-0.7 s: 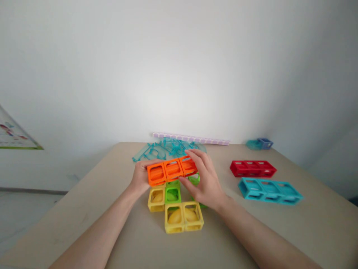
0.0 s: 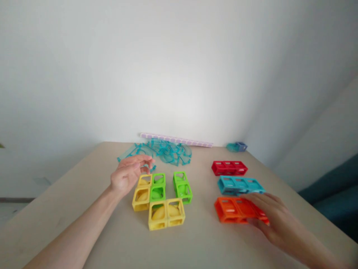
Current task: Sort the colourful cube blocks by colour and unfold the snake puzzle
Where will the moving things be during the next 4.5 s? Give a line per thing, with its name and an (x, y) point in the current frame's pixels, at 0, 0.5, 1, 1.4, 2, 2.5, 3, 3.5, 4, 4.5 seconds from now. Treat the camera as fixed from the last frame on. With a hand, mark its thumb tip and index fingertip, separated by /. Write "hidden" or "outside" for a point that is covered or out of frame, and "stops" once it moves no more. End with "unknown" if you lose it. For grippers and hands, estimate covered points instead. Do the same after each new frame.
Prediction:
orange two-cube block: (233, 210) (242, 211) (237, 200) (236, 198) (239, 198) (242, 196) stops
orange cube: (256, 211) (264, 215) (258, 204) (257, 203) (258, 202) (264, 196) stops
turquoise three-cube row: (241, 186) (241, 186) (237, 180) (235, 178) stops
green two-cube block: (182, 187) (182, 187) (182, 187) (182, 187) (182, 187) (177, 186) (176, 188) (175, 188) (172, 179) (171, 176)
yellow two-cube block: (166, 214) (166, 214) (166, 214) (166, 214) (166, 214) (166, 214) (168, 220) (169, 217) (176, 204) (178, 199)
yellow cube: (142, 199) (142, 199) (142, 199) (142, 199) (142, 199) (139, 200) (143, 203) (144, 203) (150, 205) (154, 202)
yellow cube: (145, 182) (145, 182) (145, 182) (145, 182) (145, 182) (144, 187) (147, 189) (147, 190) (143, 193) (145, 188)
left hand: (138, 165)/(149, 159) (135, 163)/(144, 158) (138, 164)/(146, 160) (137, 164)/(146, 160) (137, 165)/(146, 162) (154, 174)/(159, 173) (161, 177)/(165, 175) (161, 176)/(166, 175) (158, 176)/(163, 172) (156, 169)/(160, 172)
right hand: (247, 212)/(241, 196) (231, 183)/(230, 167) (223, 173)/(224, 161) (223, 174)/(226, 161) (225, 174)/(226, 160) (177, 172)/(172, 169) (174, 176)/(169, 174) (172, 175)/(166, 175) (179, 167)/(181, 182) (177, 176)/(175, 174)

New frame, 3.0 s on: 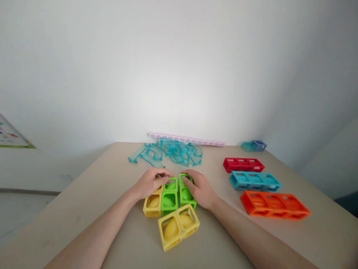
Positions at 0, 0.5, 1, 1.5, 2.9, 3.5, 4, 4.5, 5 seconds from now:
green two-cube block: (170, 194) (170, 192) (169, 189) (169, 187) (172, 174) (170, 179) (168, 181) (167, 179) (163, 173)
green two-cube block: (187, 191) (186, 192) (181, 181) (181, 179) (180, 160) (172, 162) (170, 164) (169, 163) (165, 158)
yellow two-cube block: (178, 226) (179, 223) (187, 210) (189, 205) (195, 181) (194, 174) (192, 175) (192, 174) (189, 185)
yellow cube: (153, 205) (154, 205) (159, 208) (163, 205) (172, 194) (176, 196) (174, 197) (173, 196) (171, 192)
left hand: (170, 179)/(175, 177) (171, 178)/(176, 177) (168, 178)/(173, 174) (165, 171)/(169, 174) (165, 168)/(166, 159) (169, 173)/(160, 166) (172, 174)/(160, 159) (171, 172)/(168, 161) (164, 165)/(167, 159)
right hand: (184, 178)/(179, 176) (182, 177)/(176, 177) (190, 169)/(192, 185) (187, 179)/(185, 176) (192, 172)/(198, 157) (188, 176)/(191, 159) (186, 177)/(188, 162) (186, 175)/(191, 164) (183, 181)/(184, 176)

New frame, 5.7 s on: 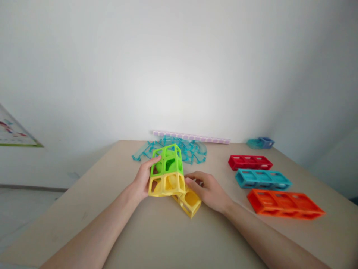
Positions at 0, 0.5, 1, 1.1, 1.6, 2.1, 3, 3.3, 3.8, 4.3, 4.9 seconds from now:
green two-cube block: (166, 166) (160, 168) (162, 191) (161, 193) (168, 194) stops
green two-cube block: (167, 153) (163, 153) (168, 175) (167, 176) (169, 182) stops
yellow two-cube block: (187, 200) (190, 194) (193, 182) (194, 180) (186, 177) (173, 165) (175, 167) (174, 166) (176, 170) (179, 176) (178, 175)
yellow cube: (175, 184) (165, 188) (163, 216) (161, 219) (171, 218) (171, 218) (177, 215) (178, 220) (206, 164) (193, 167) (188, 160)
yellow cube: (157, 186) (148, 188) (146, 209) (144, 211) (154, 211) stops
left hand: (162, 157)/(171, 162) (158, 156)/(165, 155) (164, 168)/(164, 169) (163, 169)/(163, 171) (177, 181)/(179, 164) (175, 172)/(166, 162) (176, 175)/(168, 163) (175, 174)/(167, 163) (175, 179)/(171, 156) (176, 180)/(177, 158) (176, 176)/(177, 155)
right hand: (187, 179)/(182, 180) (191, 182)/(191, 184) (190, 185)/(188, 172) (191, 183)/(190, 171) (188, 179)/(190, 164) (178, 217)/(182, 181) (187, 225)/(174, 206) (190, 215)/(171, 210) (210, 164)/(206, 165) (202, 164)/(196, 165) (200, 168)/(198, 158)

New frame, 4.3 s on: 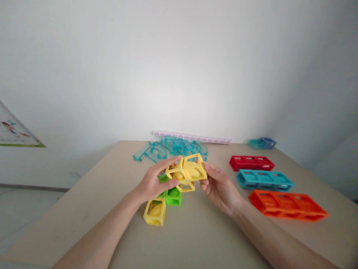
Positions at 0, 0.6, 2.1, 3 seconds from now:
yellow two-cube block: (180, 176) (179, 176) (176, 168) (170, 162)
yellow cube: (194, 168) (189, 161) (184, 153) (177, 146)
yellow cube: (155, 211) (155, 211) (154, 229) (197, 178)
left hand: (177, 181)/(179, 159) (177, 176)/(178, 155) (175, 169)/(172, 152) (165, 159)/(160, 155)
right hand: (203, 165)/(198, 166) (201, 169)/(200, 158) (168, 237)/(164, 244) (200, 171)/(200, 169)

